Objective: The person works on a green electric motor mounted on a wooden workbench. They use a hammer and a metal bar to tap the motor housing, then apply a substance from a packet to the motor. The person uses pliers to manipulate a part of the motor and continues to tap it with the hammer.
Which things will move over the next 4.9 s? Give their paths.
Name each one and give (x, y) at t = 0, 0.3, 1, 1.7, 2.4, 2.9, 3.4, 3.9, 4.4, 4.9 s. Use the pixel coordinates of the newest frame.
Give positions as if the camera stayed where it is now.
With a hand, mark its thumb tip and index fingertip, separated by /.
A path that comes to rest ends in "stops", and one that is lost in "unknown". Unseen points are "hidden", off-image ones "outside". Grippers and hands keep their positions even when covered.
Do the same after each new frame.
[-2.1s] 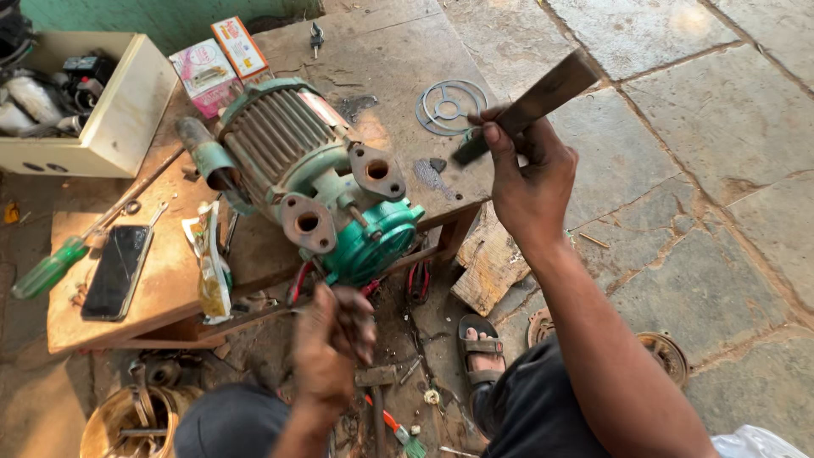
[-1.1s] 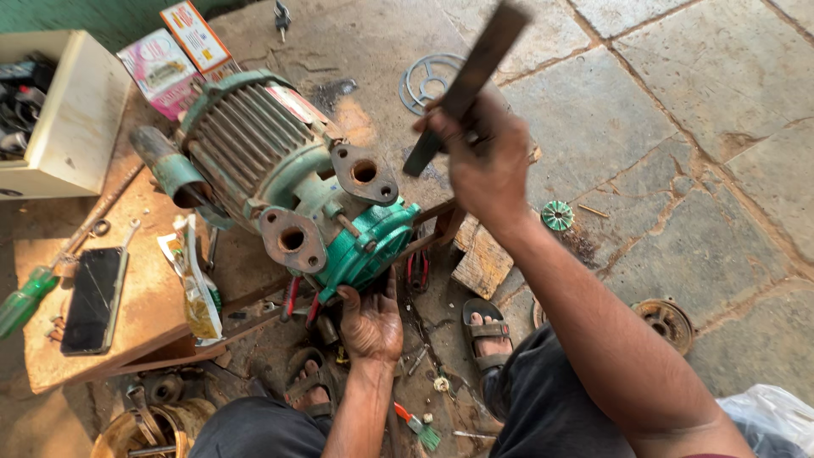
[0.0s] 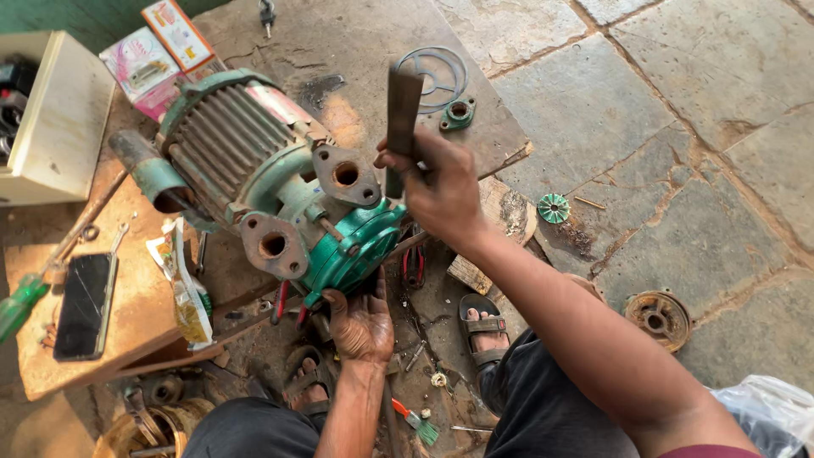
flat dark metal bar: (401, 132) (453, 113) (414, 186) (404, 214) (414, 147) (444, 122) (411, 138) (422, 116) (391, 157) (388, 170)
left hand: (326, 299)/(339, 257) (324, 302)/(330, 254) (359, 274)/(334, 241) (368, 283)/(341, 247) (319, 303)/(334, 263) (321, 304)/(332, 265) (321, 302)/(333, 266) (328, 304)/(337, 269) (257, 295)/(228, 304) (172, 263)/(179, 241)
right hand: (385, 149)/(380, 144) (424, 131)/(423, 131) (399, 176)/(397, 189) (375, 171)/(370, 185) (393, 140)/(389, 136) (411, 133)/(407, 133) (399, 129)/(397, 131) (407, 108)/(410, 112) (414, 144)/(405, 133) (415, 149)/(419, 127)

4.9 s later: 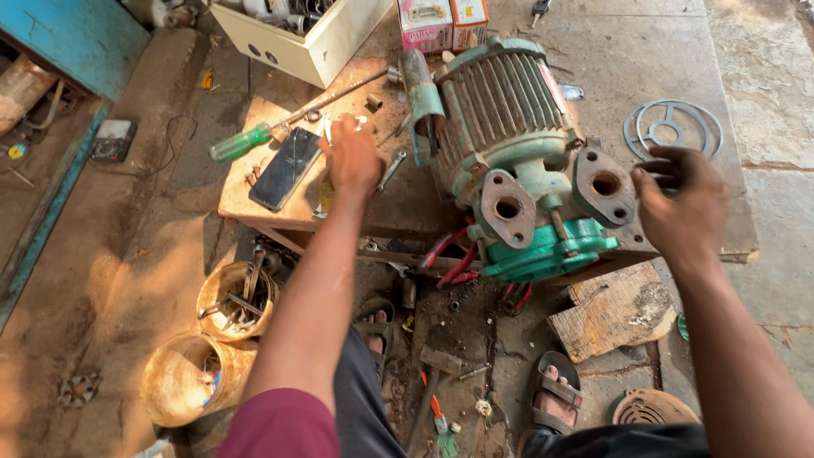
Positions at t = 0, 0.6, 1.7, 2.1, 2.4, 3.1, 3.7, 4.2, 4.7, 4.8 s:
gold and white packet: (328, 188) (335, 174) (342, 141) (345, 103) (455, 205) (461, 226) (391, 135) (374, 131) (393, 139) (395, 141)
long metal bolt: hidden hidden (472, 265) (553, 226) (591, 217) (556, 247) (656, 232) (615, 234) (628, 234) (630, 233)
left hand: (358, 146)/(373, 132) (361, 112)/(358, 113) (362, 149)/(313, 132) (344, 115)/(336, 104) (426, 219)/(459, 182) (427, 233)/(471, 194) (385, 145)/(391, 119) (379, 148)/(359, 131) (411, 154)/(385, 117) (413, 155)/(388, 122)
right hand: (634, 171)/(650, 154) (736, 187)/(755, 178) (489, 284)/(491, 265) (560, 251)/(560, 232) (606, 249)/(626, 226) (575, 263)/(567, 245) (663, 260)/(663, 246) (619, 250)/(609, 247) (615, 244)/(618, 238) (615, 241)/(619, 236)

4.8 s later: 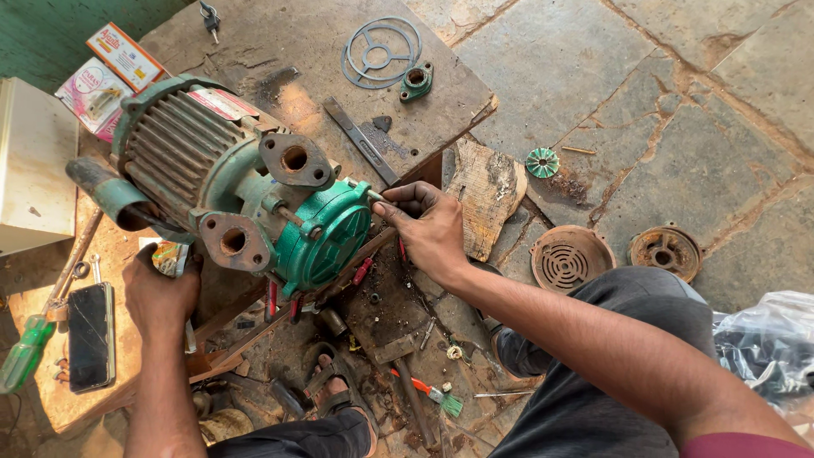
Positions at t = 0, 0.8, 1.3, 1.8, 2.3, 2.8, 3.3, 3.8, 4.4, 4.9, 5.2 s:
flat dark metal bar: (360, 142) (360, 142) (360, 142) (360, 142) (360, 142) (360, 142) (360, 142) (371, 145) (347, 256) (253, 320) (401, 335)
green electric pump motor: (229, 176) (229, 176) (229, 176) (234, 184) (252, 192) (236, 204) (220, 225) (220, 215) stops
gold and white packet: (169, 263) (166, 308) stops
long metal bolt: (378, 197) (367, 201) (365, 204) (421, 172) (410, 156) stops
left hand: (199, 259)/(152, 251) (218, 280)/(166, 263) (311, 305)/(288, 299) (321, 310)/(275, 286) (354, 251)/(227, 249) (329, 263)/(214, 254) (288, 316)/(212, 270) (184, 337)/(166, 313) (342, 325)/(299, 289) (284, 302)/(302, 293) (399, 353)/(391, 349)
right hand: (381, 208)/(386, 198) (375, 198)/(373, 212) (368, 213)/(386, 209) (431, 186)/(443, 183) (356, 137)/(343, 160) (344, 181)/(326, 187) (328, 212)/(310, 206) (402, 172)/(410, 173) (380, 259)/(377, 252) (411, 357)/(426, 362) (405, 379)/(416, 368)

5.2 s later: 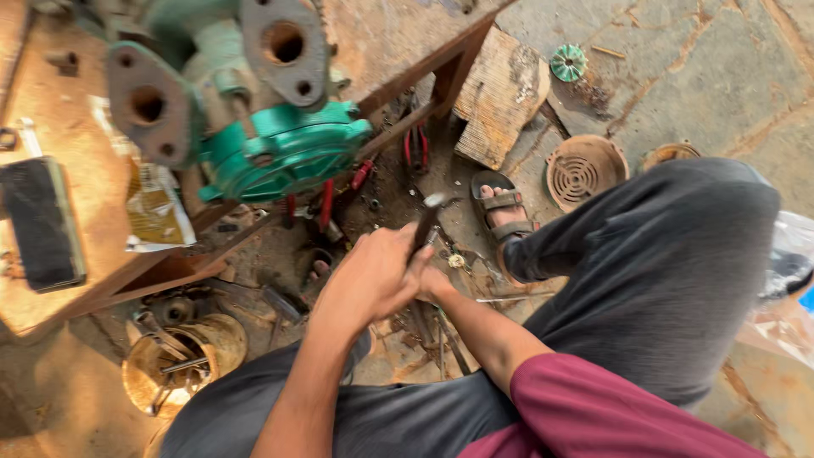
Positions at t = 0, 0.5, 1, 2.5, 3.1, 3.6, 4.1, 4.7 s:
flat dark metal bar: (422, 235) (357, 281) hidden (421, 412) stops
hammer with wooden handle: (418, 318) (418, 318) (403, 278) hidden hidden hidden (643, 63) (605, 34)
short steel punch: (422, 248) (420, 240) hidden (371, 113) (373, 100) (359, 101) (359, 103) (369, 91)
left hand: (420, 255)/(409, 251) (377, 287)/(368, 293) (390, 273)/(391, 247) (369, 109)/(363, 79) (369, 106)/(352, 81) (365, 106)/(356, 83) (366, 112)/(349, 96) (379, 107)/(361, 82)
right hand: (397, 287)/(407, 276) (406, 258)/(413, 257) (399, 247)/(395, 262) (503, 205)/(494, 70) (502, 185)/(492, 44) (514, 184)/(520, 42) (525, 179)/(529, 53) (517, 182)/(526, 57)

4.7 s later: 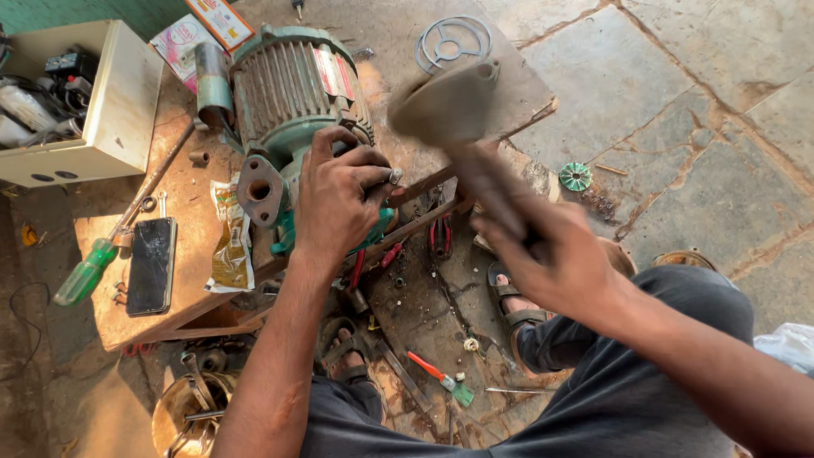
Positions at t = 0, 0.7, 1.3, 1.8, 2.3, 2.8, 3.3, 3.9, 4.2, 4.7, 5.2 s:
long metal bolt: (466, 125) (466, 125) (456, 115) (400, 232) (400, 223) (394, 209) (391, 199) stops
hammer with wooden handle: (471, 153) (439, 134) (440, 142) stops
short steel punch: (393, 177) (259, 187) (210, 242) (220, 244) (229, 240) (231, 235) (230, 237) (230, 235) (228, 236) (233, 234) (239, 233)
left hand: (401, 190)/(392, 176) (229, 160)/(256, 166) (183, 222)/(207, 228) (193, 220)/(216, 226) (200, 214)/(228, 222) (208, 216)/(233, 225) (209, 214)/(235, 224) (214, 214)/(237, 222) (216, 214)/(239, 223) (223, 212)/(246, 222) (232, 209)/(255, 217)
right hand: (480, 233)/(480, 164) (443, 138)/(438, 138) (476, 130)/(470, 127) (410, 248)/(406, 243) (397, 233)/(403, 221) (399, 222)/(401, 218) (398, 219)/(397, 226) (396, 218)/(390, 225) (403, 213)/(388, 226) (393, 221)/(394, 230) (391, 226)/(398, 231)

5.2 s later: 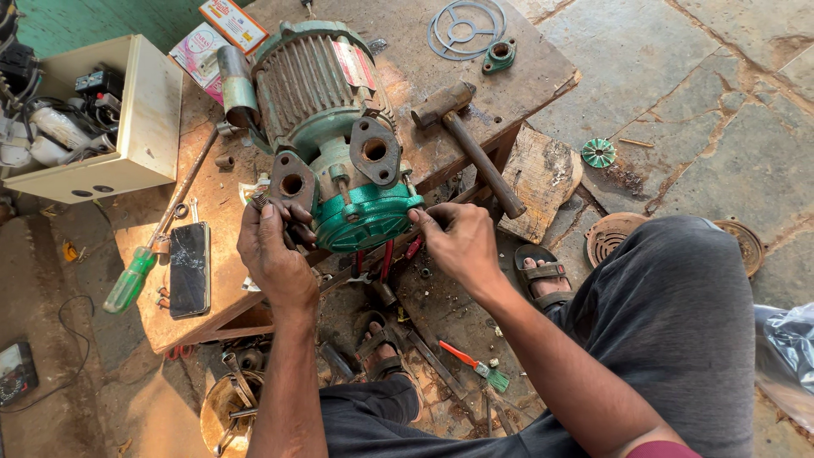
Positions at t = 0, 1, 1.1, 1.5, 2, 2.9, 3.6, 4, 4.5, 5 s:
green electric pump motor: (323, 127) (323, 127) (323, 127) (323, 127) (323, 127) (323, 127) (316, 144) (333, 128) (368, 153) (368, 153)
long metal bolt: (412, 190) (416, 186) (415, 188) (420, 190) (430, 199) (475, 182) hidden hidden hidden hidden
short steel punch: (279, 228) (276, 228) (275, 230) (272, 234) (263, 243) (440, 355) (427, 383) stops
left hand: (265, 207)/(287, 214) (266, 207)/(288, 216) (268, 208)/(290, 217) (267, 210)/(290, 217) (256, 217)/(281, 225) (428, 340)/(425, 342) (287, 255)/(287, 226) (338, 245)/(321, 216) (253, 267)/(242, 242) unknown
right hand: (418, 216)/(425, 222) (420, 217)/(421, 230) (420, 215)/(424, 225) (423, 218)/(430, 230) (433, 225)/(431, 239) (462, 316)/(469, 320) (400, 207)/(402, 158) (444, 133)/(430, 138) (517, 136)/(524, 108) (574, 224)/(566, 223)

